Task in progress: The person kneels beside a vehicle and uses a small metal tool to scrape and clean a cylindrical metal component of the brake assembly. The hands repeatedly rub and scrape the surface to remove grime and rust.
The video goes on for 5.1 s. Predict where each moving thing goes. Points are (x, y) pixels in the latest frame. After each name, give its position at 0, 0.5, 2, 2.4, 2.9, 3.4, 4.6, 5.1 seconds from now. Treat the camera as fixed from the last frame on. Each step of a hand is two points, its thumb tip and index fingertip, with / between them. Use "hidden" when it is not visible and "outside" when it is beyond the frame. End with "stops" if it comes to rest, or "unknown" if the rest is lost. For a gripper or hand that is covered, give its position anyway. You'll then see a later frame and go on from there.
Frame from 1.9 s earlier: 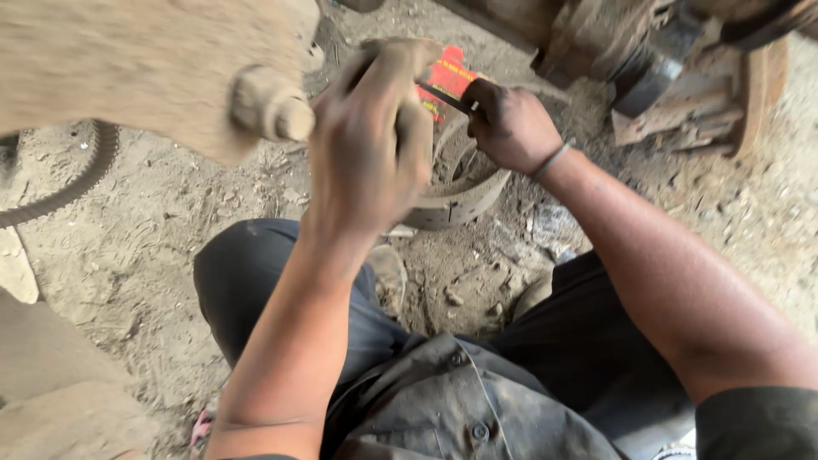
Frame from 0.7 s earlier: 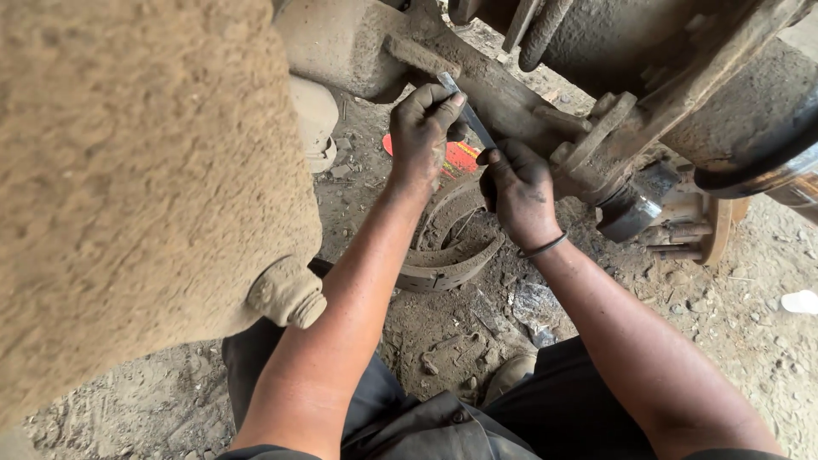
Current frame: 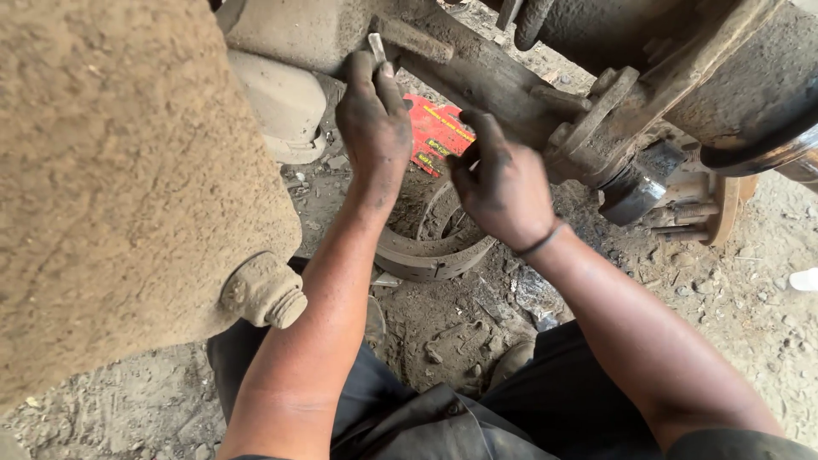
thin flat metal scraper blade: (378, 51) (399, 39) (416, 45) (419, 52) (421, 55) (421, 46) (405, 95) (420, 101)
left hand: (388, 66)/(393, 67) (389, 54)/(391, 55) (403, 60)/(404, 61) (418, 64)/(416, 77) (426, 71)/(424, 77) (424, 64)/(423, 70) (388, 47)/(394, 60) (408, 52)/(421, 74)
right hand: (456, 155)/(465, 120) (534, 119)/(524, 112) (511, 133)/(509, 127) (512, 135)/(509, 125) (504, 133)/(509, 127) (504, 132)/(505, 123) (516, 129)/(516, 127) (519, 126)/(516, 128)

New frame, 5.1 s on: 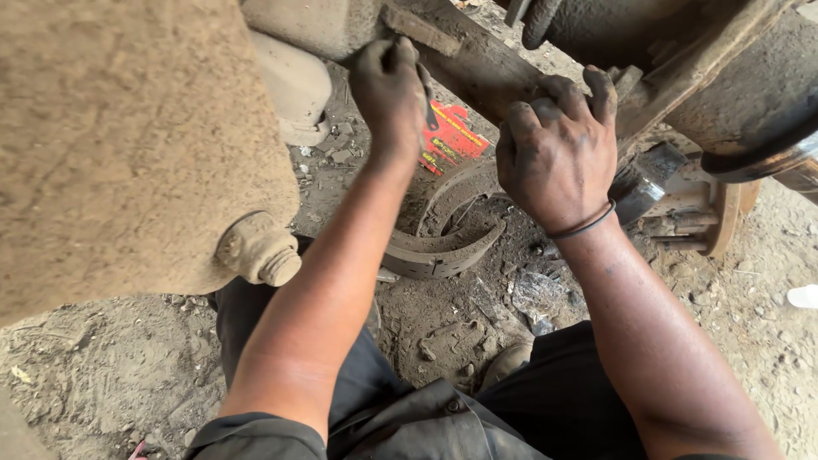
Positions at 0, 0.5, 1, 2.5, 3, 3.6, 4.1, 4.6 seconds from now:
thin flat metal scraper blade: (426, 96) (444, 108) (439, 65) (421, 50) (423, 101) (421, 106) (443, 122) (434, 105)
left hand: (416, 46)/(427, 69) (437, 66)/(442, 71) (442, 65)/(443, 75) (428, 66)/(434, 80) (411, 45)/(419, 60) (409, 47)/(417, 61) (431, 48)/(435, 65) (429, 52)/(435, 73)

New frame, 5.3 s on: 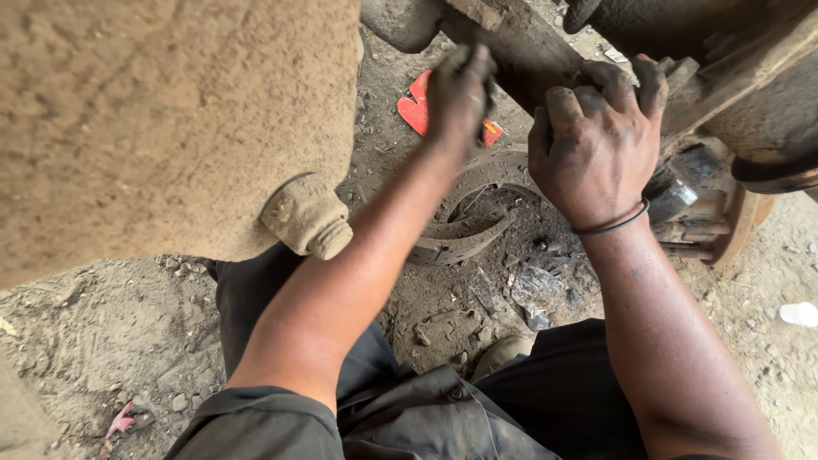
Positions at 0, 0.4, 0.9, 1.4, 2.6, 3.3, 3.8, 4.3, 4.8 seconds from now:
thin flat metal scraper blade: (487, 100) (484, 94) (457, 79) (497, 124) (429, 10) (490, 28) stops
left hand: (478, 48)/(485, 58) (465, 36)/(476, 59) (464, 30)/(472, 55) (489, 52)/(497, 78) (432, 25)/(432, 32) (468, 37)/(467, 52) (477, 44)/(477, 63) (484, 41)/(480, 68) (488, 41)/(486, 71)

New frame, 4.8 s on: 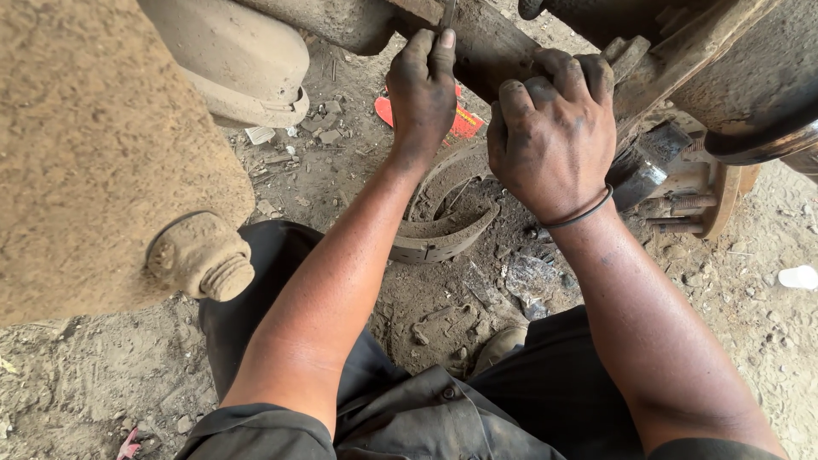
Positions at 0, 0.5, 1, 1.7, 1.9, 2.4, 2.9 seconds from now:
thin flat metal scraper blade: (447, 18) (438, 34) (443, 17) (440, 43) (422, 25) (440, 24) (441, 26)
left hand: (446, 33)/(449, 64) (432, 49)/(437, 79) (436, 32)/(449, 68) (435, 64)/(442, 81) (417, 45)/(420, 49) (430, 45)/(433, 39) (445, 36)/(439, 58)

